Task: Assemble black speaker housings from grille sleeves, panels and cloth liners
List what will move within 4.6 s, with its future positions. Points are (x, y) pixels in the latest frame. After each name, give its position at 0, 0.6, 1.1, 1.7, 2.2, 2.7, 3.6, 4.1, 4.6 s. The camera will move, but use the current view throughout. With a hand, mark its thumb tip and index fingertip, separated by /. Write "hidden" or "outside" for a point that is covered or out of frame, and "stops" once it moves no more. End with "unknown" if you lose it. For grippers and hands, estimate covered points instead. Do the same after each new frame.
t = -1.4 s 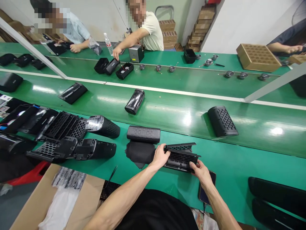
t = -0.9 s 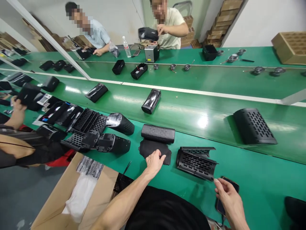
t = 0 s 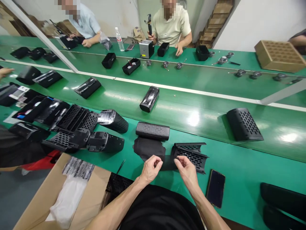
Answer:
black perforated grille panel: (192, 160) (192, 161) (192, 164) (192, 168) (192, 167) (191, 167) (189, 163) (178, 145) (148, 129)
black cloth liner: (167, 163) (190, 162) (189, 165) (189, 167) (188, 166) (188, 166) (186, 163) (177, 146) (152, 136)
left hand: (162, 162)/(161, 164) (178, 154)/(175, 152) (174, 150)/(169, 157) (175, 153)/(168, 156) (171, 153)/(168, 153) (167, 156)/(168, 150) (167, 153)/(167, 148) (165, 158)/(171, 137) (136, 136)/(157, 135)
right hand: (175, 159)/(176, 159) (203, 161)/(206, 162) (202, 163)/(204, 164) (207, 165)/(207, 165) (209, 166)/(204, 161) (208, 168)/(205, 160) (207, 164)/(204, 157) (197, 153)/(194, 149) (175, 109)/(177, 112)

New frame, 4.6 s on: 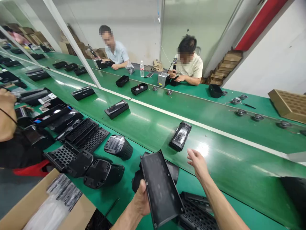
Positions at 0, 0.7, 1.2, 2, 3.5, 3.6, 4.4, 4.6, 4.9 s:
black perforated grille panel: (161, 188) (158, 189) (178, 209) (181, 192) hidden hidden hidden hidden hidden
black cloth liner: (161, 188) (158, 190) outside hidden hidden hidden hidden hidden hidden
black speaker body: (180, 136) (242, 159) (229, 183) outside outside outside outside outside outside
left hand: (142, 182)/(166, 184) (139, 173)/(171, 176) (165, 223)/(200, 207) outside/(200, 207) outside/(188, 164) outside/(187, 165) outside/(187, 192) outside/(176, 188) outside/(178, 188)
right hand: (188, 149)/(189, 151) (272, 173)/(232, 155) unknown

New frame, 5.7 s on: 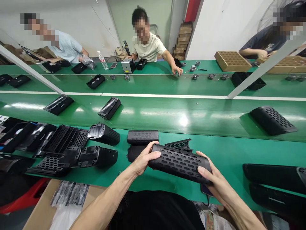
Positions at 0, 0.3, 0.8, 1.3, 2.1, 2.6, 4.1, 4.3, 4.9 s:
black perforated grille panel: (179, 164) (181, 157) (187, 143) (183, 121) (197, 114) stops
black speaker body: (179, 165) (181, 159) (186, 139) (183, 123) (195, 114) stops
black cloth liner: (136, 153) (136, 153) (136, 153) (136, 153) (144, 155) (164, 156) (176, 159) (176, 160) (174, 161)
left hand: (159, 153)/(159, 143) (162, 146)/(162, 144) (161, 149)/(160, 131) (166, 136)/(160, 125) (148, 155)/(149, 158) (160, 158)/(160, 161) (162, 149)/(160, 153) (161, 149)/(159, 153) (158, 153)/(159, 148)
right hand: (199, 164)/(198, 152) (199, 164)/(198, 152) (195, 173)/(207, 148) (198, 145)/(195, 137) (194, 118)/(198, 117) (167, 153)/(172, 159) (188, 153)/(193, 159) (188, 153)/(193, 160) (190, 161)/(192, 159)

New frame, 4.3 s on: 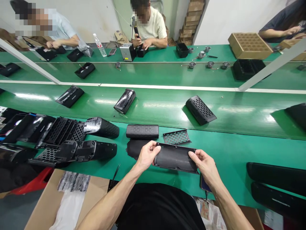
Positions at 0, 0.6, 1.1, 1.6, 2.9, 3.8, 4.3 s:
left hand: (161, 146)/(158, 150) (158, 151)/(159, 145) (158, 153)/(159, 144) (162, 155)/(164, 146) (167, 154)/(167, 147) (166, 153)/(166, 147) (164, 152)/(163, 144)
right hand: (190, 151)/(195, 158) (191, 160)/(194, 157) (192, 159)/(195, 156) (179, 170)/(179, 173) (186, 165)/(182, 165) (183, 168)/(183, 174) (192, 170)/(181, 166)

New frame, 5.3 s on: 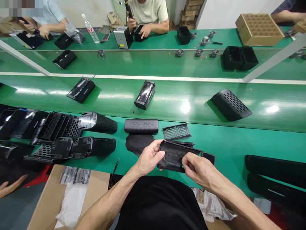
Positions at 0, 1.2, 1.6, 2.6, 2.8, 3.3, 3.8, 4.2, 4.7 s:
black perforated grille panel: (178, 157) (179, 155) (178, 154) (179, 153) (179, 153) (177, 153) (175, 153) (174, 154) (172, 155)
left hand: (166, 152)/(167, 143) (168, 150)/(167, 142) (167, 149)/(167, 142) (165, 155)/(162, 139) (164, 153)/(162, 139) (160, 146)/(158, 136) (169, 165)/(173, 162) (166, 165)/(174, 163) (150, 138)/(153, 138)
right hand: (187, 164)/(186, 168) (184, 161)/(184, 167) (185, 164)/(181, 168) (192, 156)/(192, 153) (191, 156)/(193, 154) (197, 152)/(191, 151) (193, 155)/(186, 152) (193, 155)/(185, 153) (193, 154)/(186, 155)

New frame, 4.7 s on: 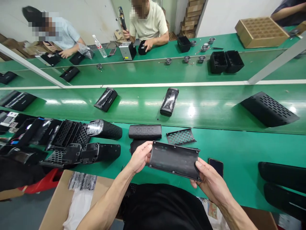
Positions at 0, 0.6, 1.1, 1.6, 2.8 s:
left hand: (152, 144)/(155, 144) (156, 152)/(158, 146) (156, 149)/(157, 145) (154, 150)/(157, 144) (153, 135)/(160, 143)
right hand: (195, 160)/(189, 161) (193, 161)/(188, 163) (193, 163)/(188, 162) (192, 163)/(186, 161) (193, 152)/(188, 159)

